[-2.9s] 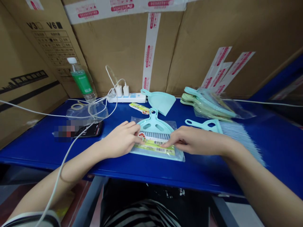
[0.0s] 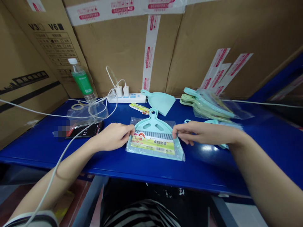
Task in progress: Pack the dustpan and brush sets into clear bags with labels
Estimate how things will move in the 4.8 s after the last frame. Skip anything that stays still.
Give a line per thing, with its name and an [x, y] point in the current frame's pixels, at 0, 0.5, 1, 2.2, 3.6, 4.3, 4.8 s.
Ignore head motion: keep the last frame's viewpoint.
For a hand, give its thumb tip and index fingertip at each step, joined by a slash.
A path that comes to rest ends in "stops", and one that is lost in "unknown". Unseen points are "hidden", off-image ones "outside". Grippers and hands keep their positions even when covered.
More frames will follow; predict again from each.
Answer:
left hand: [128, 134]/[131, 138] [137, 135]/[132, 136] [137, 136]/[132, 136] [134, 136]/[133, 138] [134, 137]/[131, 139] [133, 138]/[130, 142] [138, 142]/[133, 148]
right hand: [176, 138]/[177, 142] [167, 141]/[172, 137] [168, 142]/[172, 138] [177, 146]/[173, 140] [171, 146]/[174, 138] [167, 136]/[176, 133] [168, 116]/[172, 118]

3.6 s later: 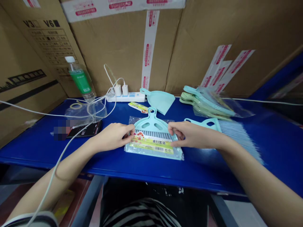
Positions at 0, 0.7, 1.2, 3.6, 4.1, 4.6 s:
bagged blue dustpan and brush set: [153, 136] [153, 137] [154, 132] [214, 95] [208, 93] [204, 93]
left hand: [132, 137]/[130, 139] [132, 138]/[128, 142] [136, 142]/[132, 148] [139, 144]/[146, 147] [139, 145]/[145, 148] [139, 145]/[144, 149]
right hand: [170, 145]/[173, 137] [166, 135]/[176, 132] [167, 115]/[171, 117] [218, 95]/[208, 92] [210, 101]/[200, 98] unknown

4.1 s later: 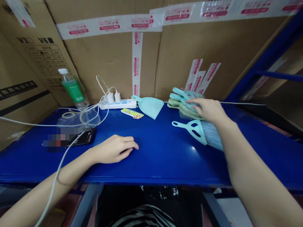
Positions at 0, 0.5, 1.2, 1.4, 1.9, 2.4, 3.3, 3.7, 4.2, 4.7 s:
bagged blue dustpan and brush set: [190, 99] [187, 99] [182, 99] [183, 99] [183, 98] [188, 101] stops
light blue dustpan: [150, 106] [150, 106] [150, 106] [150, 106] [150, 106] [152, 106] [144, 124] [146, 131] [149, 136] [150, 133]
light blue hand brush: [203, 132] [203, 132] [203, 132] [203, 132] [203, 132] [203, 132] [202, 137] [197, 137] [166, 139] [146, 136]
stack of bagged green and blue dustpan sets: [188, 109] [186, 108] [182, 107] [183, 108] stops
left hand: [132, 149]/[137, 151] [131, 150]/[137, 153] [131, 147]/[136, 150] [129, 138]/[134, 141] [136, 127]/[141, 124] [146, 117]/[147, 118] [145, 142]/[148, 142] [148, 150]/[157, 147] [119, 129]/[124, 122] [124, 132]/[128, 125]

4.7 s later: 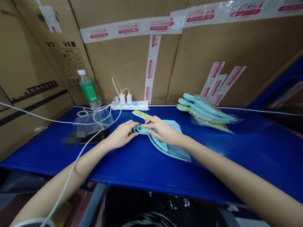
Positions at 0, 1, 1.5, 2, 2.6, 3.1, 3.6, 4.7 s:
left hand: [136, 134]/[141, 127] [144, 127]/[147, 131] [144, 128]/[148, 131] [144, 128]/[147, 130] [146, 129]/[148, 132] [143, 128]/[146, 133] [141, 128]/[146, 132] [138, 130]/[146, 133]
right hand: [144, 131]/[138, 128] [152, 139]/[144, 128] [154, 139]/[145, 127] [154, 139]/[145, 127] [155, 141]/[146, 128] [159, 139]/[151, 131] [163, 126]/[158, 125] [165, 120]/[160, 122]

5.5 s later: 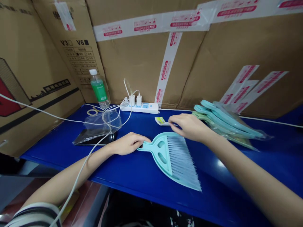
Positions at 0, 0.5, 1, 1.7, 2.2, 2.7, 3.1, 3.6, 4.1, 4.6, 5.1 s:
light blue dustpan: [170, 158] [172, 159] [172, 159] [172, 159] [172, 159] [172, 159] [169, 154] [179, 147] [185, 150] stops
light blue hand brush: [168, 156] [169, 157] [169, 157] [169, 157] [169, 157] [169, 157] [165, 153] [175, 147] [181, 149] stops
yellow printed label card: [162, 121] [174, 138] [177, 148] [181, 158] [182, 158] [181, 162] [182, 147] [193, 145] [202, 149] stops
clear plastic bag: [102, 122] [102, 122] [102, 122] [102, 122] [102, 122] [98, 123] [107, 130] [123, 140] [133, 145] [134, 145] [140, 144]
left hand: [142, 142]/[152, 146] [121, 143]/[125, 140] [124, 144]/[129, 142] [133, 140]/[139, 143] [133, 139]/[139, 142] [115, 133]/[119, 130] [122, 150]/[128, 149] [144, 165]/[148, 163] [148, 153]/[155, 152] [150, 157]/[148, 160] [156, 157]/[153, 158]
right hand: [170, 123]/[170, 127] [190, 148]/[187, 153] [186, 159]/[184, 160] [179, 173]/[171, 141] [180, 171]/[173, 141] [169, 179]/[163, 157] [157, 167]/[160, 159] [170, 157]/[170, 152] [172, 158]/[174, 152] [171, 160]/[172, 155] [172, 160]/[174, 157]

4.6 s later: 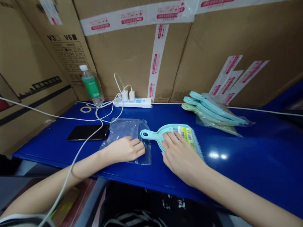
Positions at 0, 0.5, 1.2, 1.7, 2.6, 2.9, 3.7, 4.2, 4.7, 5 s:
light blue dustpan: [170, 139] [172, 140] [172, 134] [172, 140] [168, 144] [162, 145] [163, 151] [155, 153] [152, 147] [148, 149]
light blue hand brush: [168, 140] [169, 140] [169, 135] [170, 140] [166, 144] [161, 145] [161, 151] [151, 152] [148, 145] [145, 146]
yellow printed label card: [187, 139] [189, 138] [185, 131] [187, 136] [181, 142] [175, 136] [173, 151] [166, 152] [164, 145] [164, 150]
clear plastic bag: [128, 140] [134, 138] [138, 143] [136, 145] [139, 149] [138, 148] [143, 150] [144, 152] [143, 147] [142, 149]
left hand: [140, 148]/[138, 150] [144, 146]/[143, 148] [149, 147]/[147, 151] [152, 168]/[160, 159] [126, 134]/[129, 132] [128, 136]/[126, 131] [133, 140]/[128, 136] [130, 134]/[125, 133] [128, 130]/[122, 130] [125, 129]/[122, 129]
right hand: [160, 149]/[162, 145] [161, 149]/[163, 146] [165, 148]/[167, 145] [162, 152]/[160, 143] [154, 161]/[151, 149] [159, 163]/[158, 154] [181, 132]/[175, 123] [175, 132]/[167, 127] [172, 138]/[160, 135] [170, 148]/[161, 139]

